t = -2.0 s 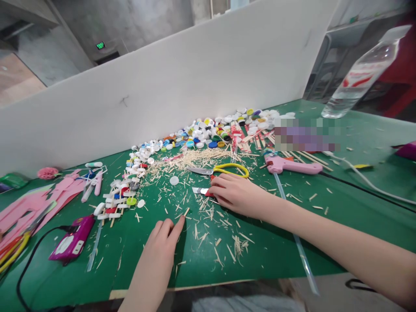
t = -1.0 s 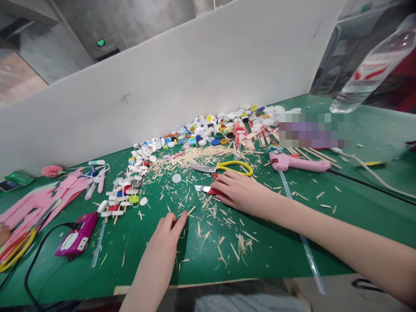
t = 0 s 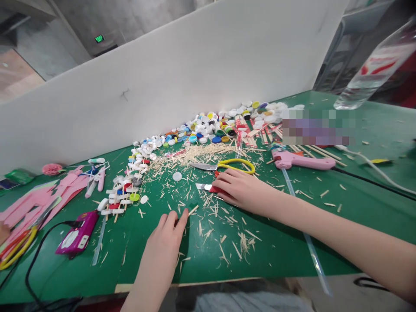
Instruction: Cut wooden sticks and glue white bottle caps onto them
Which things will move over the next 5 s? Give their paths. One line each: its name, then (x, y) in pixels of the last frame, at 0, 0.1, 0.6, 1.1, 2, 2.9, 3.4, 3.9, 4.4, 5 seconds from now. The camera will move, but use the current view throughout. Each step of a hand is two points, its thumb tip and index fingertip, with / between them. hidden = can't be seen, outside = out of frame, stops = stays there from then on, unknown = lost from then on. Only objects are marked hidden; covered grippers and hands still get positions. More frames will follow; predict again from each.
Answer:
short wooden stick: (191, 212) (190, 210) (185, 194) (203, 189) (198, 190) (191, 198) (192, 210) stops
red-handled scissors: (213, 189) (214, 189) (219, 178) (220, 184) (218, 186) (224, 176) (222, 180) (222, 181) (221, 183) (221, 186)
left hand: (164, 235)/(187, 210) (165, 234)/(187, 209) (182, 201)/(184, 206) (218, 192)/(211, 194) (214, 190)/(201, 200) (180, 203)/(189, 196) (183, 216)/(188, 216) (178, 218)/(190, 212) (175, 218)/(191, 208) (170, 221)/(192, 208)
right hand: (218, 195)/(214, 189) (218, 194)/(214, 189) (225, 183)/(216, 174) (216, 188)/(220, 186) (215, 186)/(221, 182) (219, 179)/(225, 179) (219, 182)/(223, 181) (218, 183)/(223, 182) (217, 184)/(223, 183) (216, 188)/(221, 186)

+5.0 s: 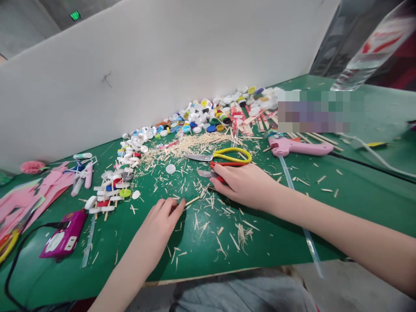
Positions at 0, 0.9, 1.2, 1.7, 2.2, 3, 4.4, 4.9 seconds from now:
short wooden stick: (191, 202) (187, 191) (189, 178) (195, 173) (195, 179) (183, 169) (187, 175) (184, 176)
red-handled scissors: (218, 177) (216, 179) (212, 178) (214, 168) (217, 167) (204, 167) (213, 173) (213, 174)
left hand: (164, 216)/(188, 201) (167, 208)/(182, 195) (192, 189)/(195, 189) (217, 179)/(205, 178) (209, 175)/(203, 185) (204, 170)/(197, 169) (201, 176)/(198, 179) (197, 175)/(192, 183)
right hand: (212, 179)/(217, 177) (211, 181)/(217, 180) (207, 181)/(212, 180) (208, 173)/(212, 170) (205, 166)/(212, 164) (199, 169)/(201, 162) (208, 170)/(207, 170) (205, 167)/(204, 168)

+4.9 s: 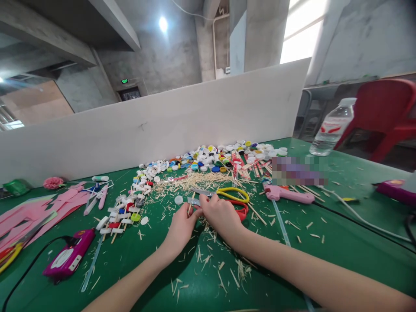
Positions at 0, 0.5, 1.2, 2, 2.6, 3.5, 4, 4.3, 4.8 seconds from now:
red-handled scissors: (214, 207) (209, 200) (217, 195) (210, 207) (216, 197) (215, 202) (216, 203) (216, 199) (212, 204)
left hand: (202, 206)/(196, 213) (205, 204)/(203, 201) (206, 203)/(198, 214) (208, 205)/(202, 215) (203, 200)/(195, 213) (204, 203)/(197, 215) (205, 203)/(194, 216) (200, 200)/(195, 213) (209, 205)/(203, 210)
right hand: (209, 200)/(207, 201) (200, 200)/(204, 197) (210, 189)/(216, 190) (202, 206)/(206, 205) (209, 191)/(215, 192) (211, 203)/(210, 201) (210, 199)/(213, 200) (211, 192)/(219, 195) (206, 204)/(209, 202)

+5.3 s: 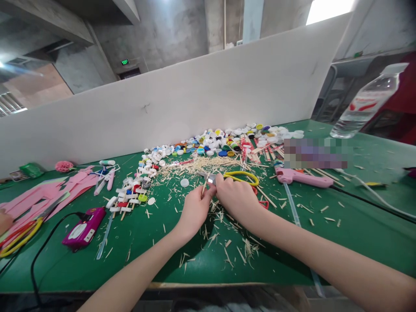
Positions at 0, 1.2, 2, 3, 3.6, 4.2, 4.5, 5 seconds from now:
red-handled scissors: (227, 189) (223, 187) (226, 187) (224, 181) (220, 186) (226, 188) (228, 189) (223, 181)
right hand: (220, 185)/(221, 186) (219, 186)/(217, 183) (215, 182)/(221, 185) (217, 173)/(225, 175) (213, 186)/(214, 181) (221, 182)/(219, 183) (220, 181)/(222, 184) (216, 176)/(223, 176)

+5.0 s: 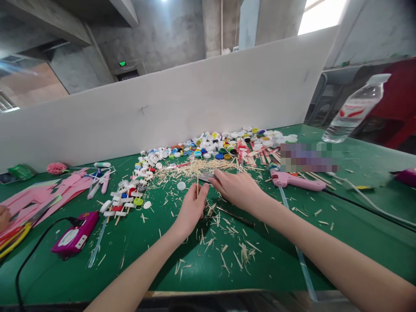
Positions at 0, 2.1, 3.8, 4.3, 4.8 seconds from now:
red-handled scissors: (218, 184) (216, 189) (217, 185) (220, 189) (229, 181)
right hand: (212, 179)/(219, 179) (209, 188)/(212, 186) (209, 183)/(215, 184) (212, 186)/(213, 184) (216, 173)/(224, 175)

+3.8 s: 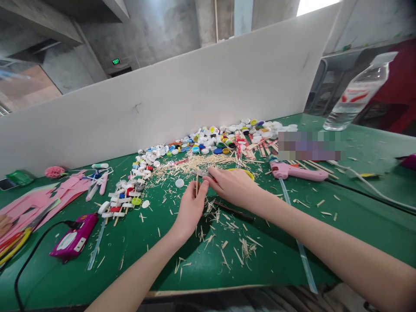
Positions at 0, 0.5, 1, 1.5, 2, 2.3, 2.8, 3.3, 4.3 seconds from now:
red-handled scissors: (216, 180) (219, 184) (228, 176) (214, 181) (222, 185) (226, 184) (222, 175) (215, 182) (229, 179)
right hand: (207, 179)/(213, 179) (210, 182)/(212, 180) (214, 168)/(223, 170) (205, 181)/(210, 180) (206, 179)/(214, 180) (208, 179)/(217, 182) (214, 168)/(223, 170) (204, 178)/(210, 177) (213, 171)/(223, 174)

